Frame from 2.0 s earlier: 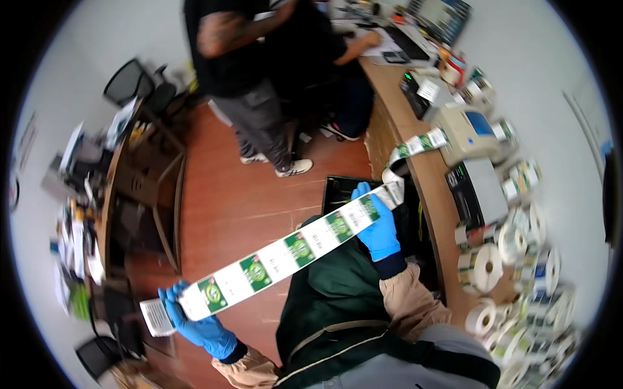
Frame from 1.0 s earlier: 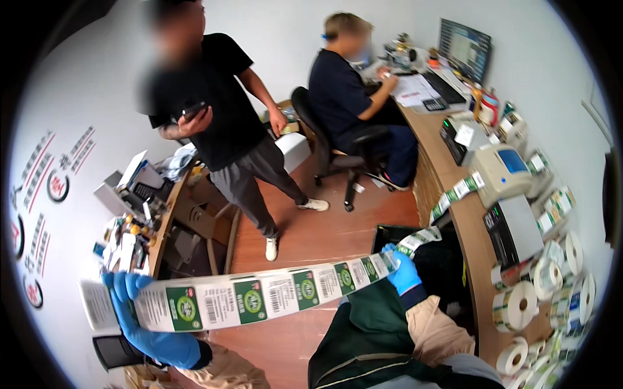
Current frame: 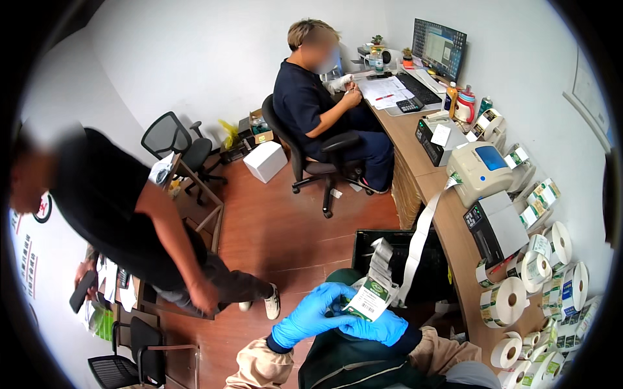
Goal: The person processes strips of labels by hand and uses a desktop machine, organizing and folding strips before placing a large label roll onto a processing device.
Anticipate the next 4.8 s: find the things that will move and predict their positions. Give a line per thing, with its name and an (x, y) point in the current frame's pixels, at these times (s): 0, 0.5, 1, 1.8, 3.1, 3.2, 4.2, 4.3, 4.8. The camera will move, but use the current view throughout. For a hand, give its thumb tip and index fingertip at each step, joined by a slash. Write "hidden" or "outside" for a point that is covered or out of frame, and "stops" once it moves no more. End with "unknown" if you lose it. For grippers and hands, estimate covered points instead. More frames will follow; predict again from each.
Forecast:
long green and white label strip: (372, 295) (380, 310) (353, 288) (355, 270) (269, 314) (264, 315) (286, 313) (299, 317) (278, 336)
left hand: (353, 322)/(355, 293) (366, 324)/(372, 296) (341, 276)/(341, 264) (348, 284)/(307, 259) (190, 306)/(186, 300) (187, 306)/(184, 301) (246, 305)/(245, 296) (279, 311)/(277, 304) (235, 354)/(217, 351)
right hand: (354, 294)/(338, 298) (362, 314)/(345, 312) (389, 284)/(387, 259) (378, 276)/(375, 269) (415, 350)/(382, 364) (421, 348)/(388, 363) (352, 323)/(357, 287) (324, 335)/(335, 282) (327, 303)/(322, 277)

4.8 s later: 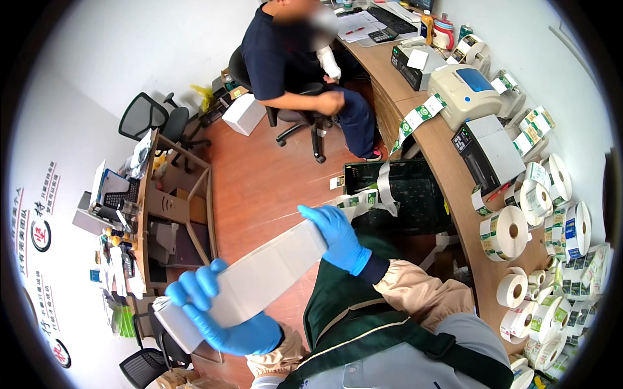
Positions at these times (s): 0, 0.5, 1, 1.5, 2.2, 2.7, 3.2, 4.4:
long green and white label strip: (258, 279) (295, 291) (301, 194) (362, 267) (354, 224) (341, 205) (335, 267) (317, 273)
left hand: (202, 304)/(187, 303) (151, 364)/(150, 360) (257, 172)/(262, 164) (388, 328)/(408, 311) (301, 292)/(309, 290) (301, 252)/(277, 228) (333, 285)/(316, 256) (299, 287)/(297, 285)
right hand: (314, 237)/(302, 209) (340, 215)/(341, 195) (384, 237)/(387, 214) (343, 225)/(332, 230) (395, 129)/(386, 124) (336, 210)/(317, 192) (350, 267)/(339, 257) (310, 310)/(297, 303)

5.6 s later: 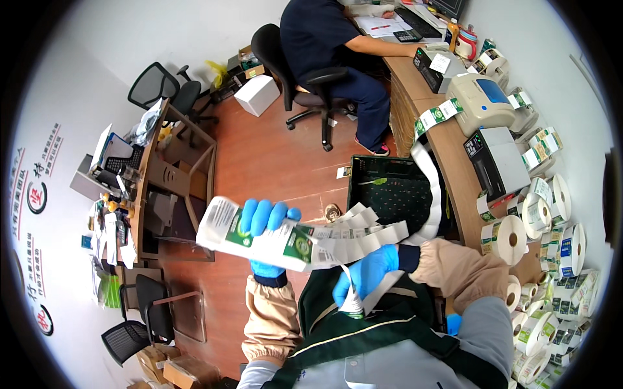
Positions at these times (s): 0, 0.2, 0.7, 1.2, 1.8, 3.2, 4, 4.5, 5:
long green and white label strip: (287, 243) (283, 223) (284, 229) (332, 219) (437, 160) (356, 222) (351, 220) (354, 191) (373, 221)
left hand: (236, 214)/(245, 229) (233, 198)/(240, 204) (211, 218)/(224, 229) (327, 218)/(313, 181) (372, 274)/(387, 269) (351, 212)/(361, 198) (357, 227)/(346, 201) (334, 214)/(375, 215) (316, 142)/(329, 136)
right hand: (358, 310)/(345, 311) (361, 308)/(336, 315) (392, 185)/(389, 177) (337, 225)/(327, 207) (509, 84)/(493, 52) (377, 229)/(359, 219) (365, 227)/(363, 218) (370, 199)/(368, 185) (432, 283)/(425, 273)

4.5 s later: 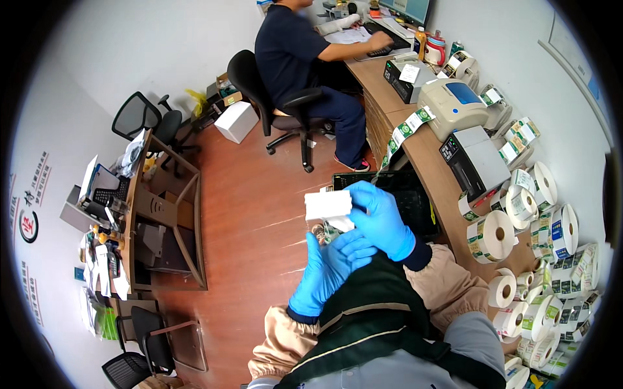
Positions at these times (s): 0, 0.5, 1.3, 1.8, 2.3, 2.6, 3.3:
long green and white label strip: (329, 209) (352, 235) (297, 206) (320, 279) (333, 257) (295, 296) (301, 289)
left hand: (313, 232)/(353, 229) (290, 165)/(303, 158) (276, 218)/(304, 221) (323, 259)/(345, 251) (330, 260)/(330, 238) (311, 270)/(307, 241) (317, 298)/(317, 269)
right hand: (346, 214)/(342, 202) (419, 288)/(410, 280) (379, 236)/(383, 202) (344, 254)/(327, 235) (339, 256)/(331, 242) (312, 284)/(297, 276) (317, 272)/(303, 251)

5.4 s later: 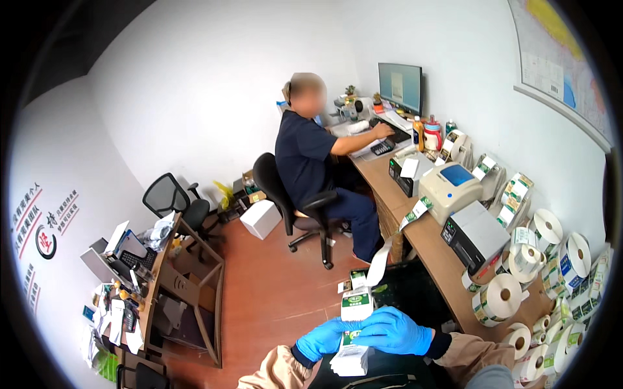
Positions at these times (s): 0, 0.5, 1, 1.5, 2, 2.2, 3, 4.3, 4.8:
long green and white label strip: (353, 340) (379, 291) (351, 316) (385, 328) (427, 318) (359, 351) (336, 311) (269, 348) (253, 334)
left hand: (355, 324)/(367, 319) (367, 334)/(372, 314) (353, 320)/(345, 300) (372, 353)/(360, 323) (388, 362)/(381, 331) (356, 367)/(351, 348) (309, 341)/(307, 330) (244, 311)/(259, 301) (220, 296)/(232, 275)
right hand: (371, 340)/(357, 339) (394, 287)/(392, 282) (370, 328)/(368, 320) (390, 336)/(387, 328) (442, 328)/(452, 312) (368, 352)/(367, 344) (356, 320)/(354, 311) outside outside

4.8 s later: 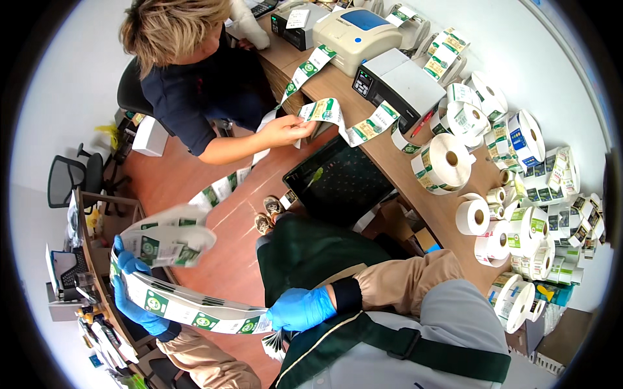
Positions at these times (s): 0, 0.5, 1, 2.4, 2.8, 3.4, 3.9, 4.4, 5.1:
long green and white label strip: (175, 297) (177, 282) (185, 285) (256, 298) (280, 298) (285, 294) (256, 286) (259, 262) (306, 195)
left hand: (119, 278)/(118, 240) (101, 296)/(89, 251) (114, 297)/(93, 270) (269, 268)/(280, 262) (275, 285)/(287, 271) (284, 271)/(295, 253) (272, 260)/(272, 236) (286, 267)/(263, 230) (330, 212)/(342, 208)
right hand: (285, 327)/(284, 326) (297, 261)/(291, 262) (320, 238)/(314, 236) (254, 277)/(238, 271) (282, 282)/(253, 275) (286, 294)/(253, 296) (284, 296)/(232, 295) (271, 267)/(244, 244) (427, 89)/(414, 69)

